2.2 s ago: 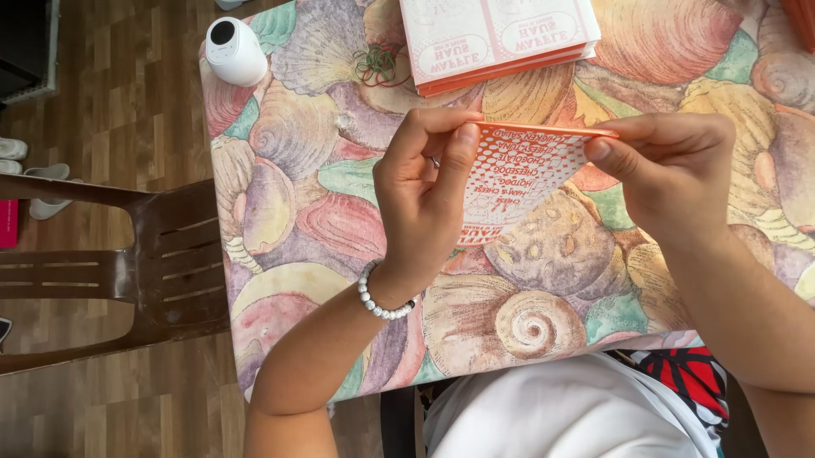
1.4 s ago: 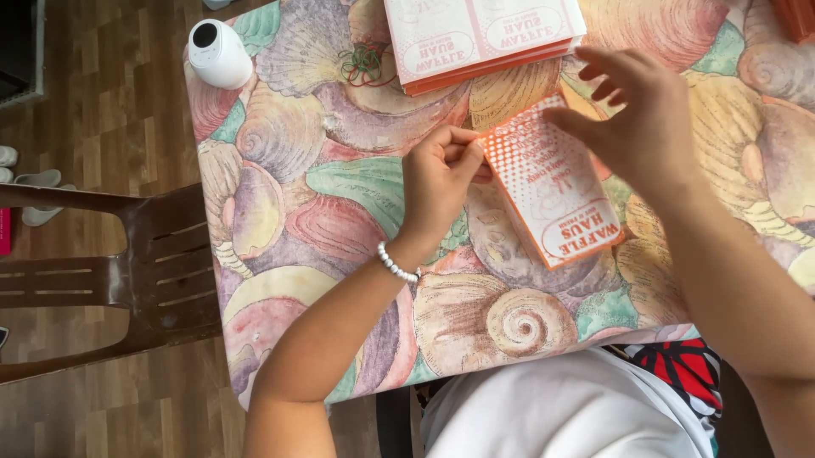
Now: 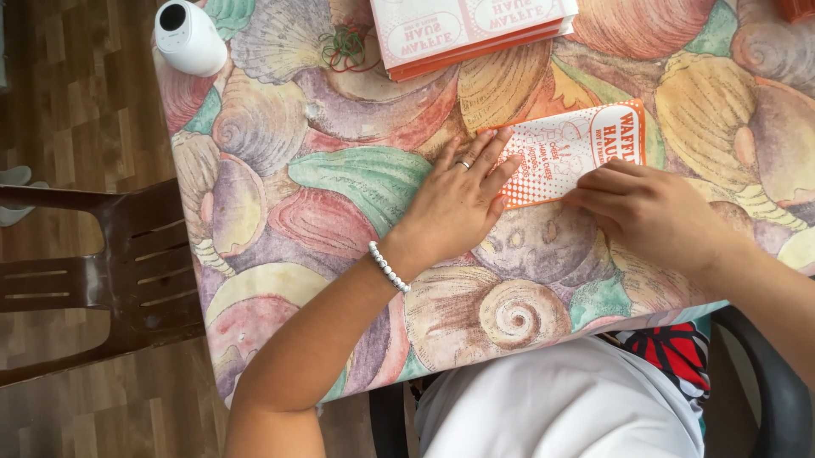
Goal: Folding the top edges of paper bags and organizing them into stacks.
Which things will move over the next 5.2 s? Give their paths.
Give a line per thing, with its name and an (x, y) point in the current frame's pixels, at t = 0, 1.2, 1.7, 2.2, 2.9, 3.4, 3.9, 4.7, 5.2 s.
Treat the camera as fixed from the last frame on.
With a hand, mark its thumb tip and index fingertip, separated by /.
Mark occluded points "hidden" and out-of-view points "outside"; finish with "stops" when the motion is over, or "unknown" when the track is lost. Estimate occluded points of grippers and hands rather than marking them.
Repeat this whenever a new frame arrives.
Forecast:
folded orange and white Waffle Haus paper bag: (560, 155) (564, 152) (561, 148) (561, 149) (557, 152) (597, 103) (681, 34) outside outside
left hand: (507, 198)/(521, 156) (509, 201)/(517, 145) (513, 203)/(519, 142) (507, 207)/(511, 148) (502, 208)/(509, 147) (522, 195)/(512, 97) (499, 166)/(475, 82) (496, 167)/(484, 89) (496, 166)/(485, 90)
right hand: (582, 207)/(565, 202) (622, 112)/(601, 110) (607, 216)/(582, 194) (560, 164)/(532, 139) (555, 125)/(545, 124) (630, 48)/(621, 46) unknown

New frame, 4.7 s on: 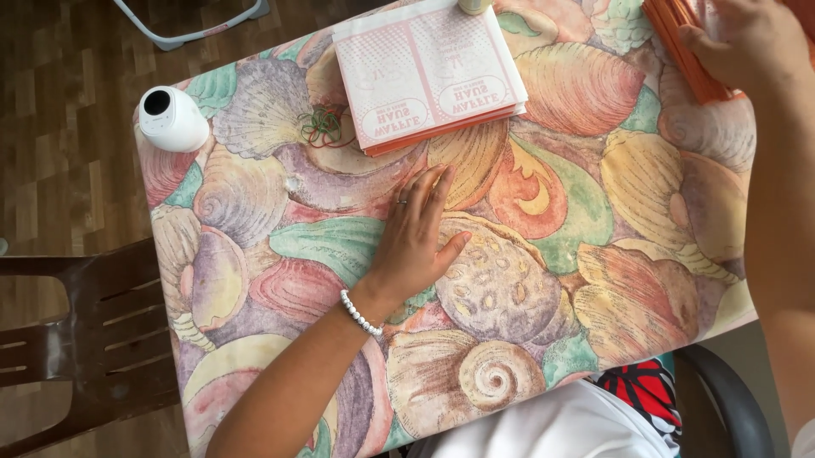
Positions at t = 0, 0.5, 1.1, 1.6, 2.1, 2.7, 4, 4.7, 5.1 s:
folded orange and white Waffle Haus paper bag: (716, 28) (737, 18) (741, 36) stops
white and orange Waffle Haus paper bag sheet: (429, 70) (429, 70) (429, 70) (418, 60) (416, 64) (414, 75) (423, 76) (429, 71) (412, 104)
left hand: (467, 237)/(451, 172) (466, 236)/(452, 174) (411, 148)/(399, 111) (392, 121)/(387, 115) (393, 118)/(357, 115) (388, 135)/(356, 116) (390, 121)/(389, 106) (381, 118)/(366, 106) (301, 93)/(312, 78)
right hand: (685, 29)/(706, 4) (685, 27)/(735, 6) (578, 54)/(615, 53) (416, 115)/(405, 118) (417, 90)/(426, 84) (409, 97)/(411, 97) (421, 113)/(415, 66) (429, 84)/(439, 98) (408, 155)/(399, 141)

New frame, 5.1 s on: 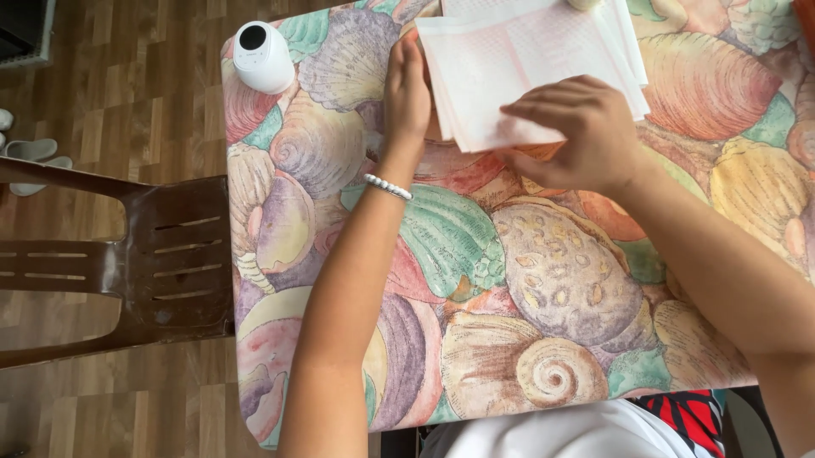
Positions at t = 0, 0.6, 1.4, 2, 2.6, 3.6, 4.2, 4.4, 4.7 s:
white and orange Waffle Haus paper bag sheet: (528, 74) (517, 74) (602, 122) (606, 119) (616, 119) (588, 268) stops
left hand: (412, 45)/(414, 34) (428, 58)/(419, 74) (503, 121)/(509, 115) (504, 127)/(503, 121) (507, 133)/(507, 120) (494, 202)/(496, 185) (492, 204)/(497, 201) (493, 206)/(500, 201) (498, 205)/(494, 211)
right hand: (513, 129)/(504, 113) (653, 0)/outside (671, 127)/(685, 99) (676, 130)/(693, 88) (699, 126)/(794, 48) (562, 191)/(553, 188) (561, 193)/(554, 192) (579, 196)/(557, 195) (580, 208)/(554, 199)

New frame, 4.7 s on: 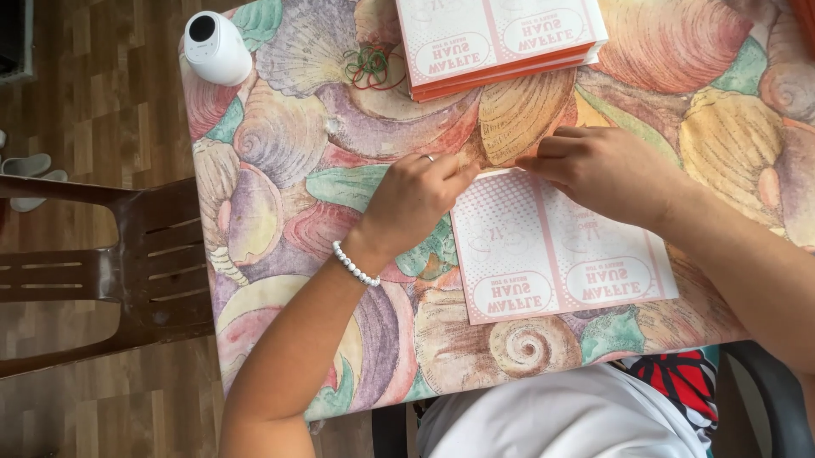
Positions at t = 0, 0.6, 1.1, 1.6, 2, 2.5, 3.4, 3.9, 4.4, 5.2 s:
white and orange Waffle Haus paper bag sheet: (556, 238) (558, 237) (557, 240) (559, 241) (559, 240) (556, 238) (554, 237) (558, 233) (569, 222) (609, 171)
left hand: (463, 178)/(460, 184) (468, 178)/(447, 207) (443, 182)/(437, 206) (479, 209)/(487, 189) (478, 207)/(504, 169) (493, 203)/(522, 169) (511, 194)/(541, 165) (541, 189)/(532, 160) (584, 187)/(571, 166) (543, 165)/(528, 189)
right hand: (549, 175)/(522, 168) (551, 177)/(509, 172) (544, 178)/(489, 174) (553, 182)/(537, 176) (548, 181)/(544, 170) (595, 173)/(575, 166) (665, 144)/(636, 142) (640, 160)/(616, 156) (734, 120)/(711, 82) (512, 115)/(514, 95)

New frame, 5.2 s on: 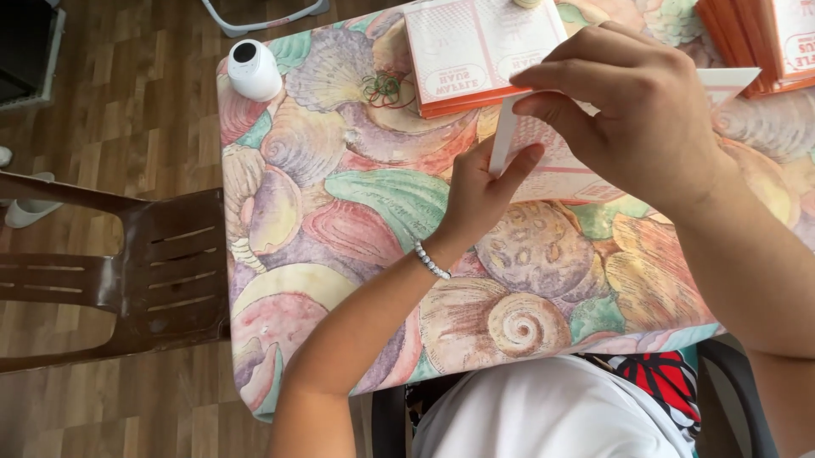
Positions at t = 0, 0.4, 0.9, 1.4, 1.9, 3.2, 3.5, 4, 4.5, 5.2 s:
white and orange Waffle Haus paper bag sheet: (586, 146) (579, 144) (576, 225) (540, 240) stops
left hand: (536, 149)/(524, 174) (505, 131)/(515, 148) (475, 164)/(474, 154) (479, 214)/(464, 181) (481, 213)/(462, 179) (480, 213)/(464, 177) (481, 214)/(461, 178) (482, 209)/(487, 164) (485, 216)/(493, 171) (488, 203)/(505, 171)
right hand: (515, 97)/(516, 83) (519, 75)/(516, 84) (494, 121)/(489, 121) (473, 168)/(473, 164) (476, 173)/(476, 167) (506, 183)/(504, 188) (506, 184)/(498, 186) (512, 188)/(499, 184) (578, 179)/(543, 173) (589, 175)/(567, 176)

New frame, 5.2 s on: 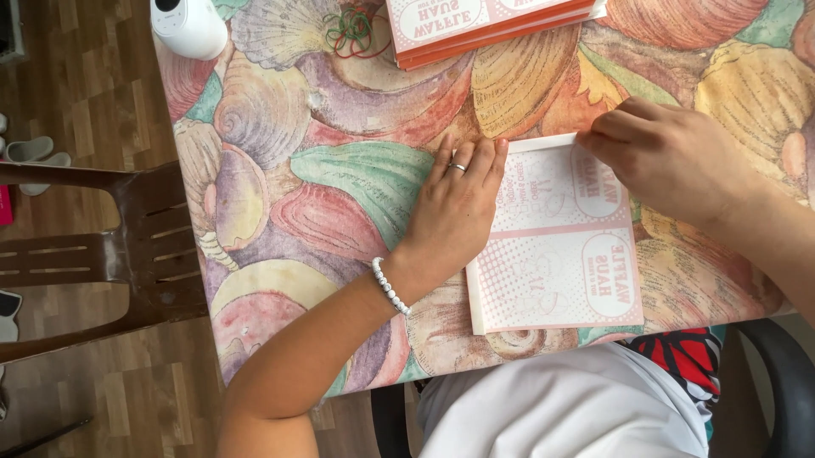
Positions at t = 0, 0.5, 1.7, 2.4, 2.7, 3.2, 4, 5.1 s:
white and orange Waffle Haus paper bag sheet: (550, 230) (552, 230) (570, 205) (597, 94) (587, 128) (541, 162) (582, 139) (556, 186)
left hand: (481, 183)/(503, 140) (486, 179)/(519, 139) (498, 153)/(489, 145) (491, 127)/(502, 106) (480, 121)/(489, 105) (466, 103)/(463, 76) (518, 146)/(513, 113) (519, 179)/(518, 158)
right hand: (614, 139)/(586, 140) (608, 153)/(569, 139) (635, 64)/(605, 40) (629, 94)/(638, 60) (636, 111)/(626, 86) (665, 176)/(614, 79) (575, 140)/(595, 67) (561, 220)/(569, 182)

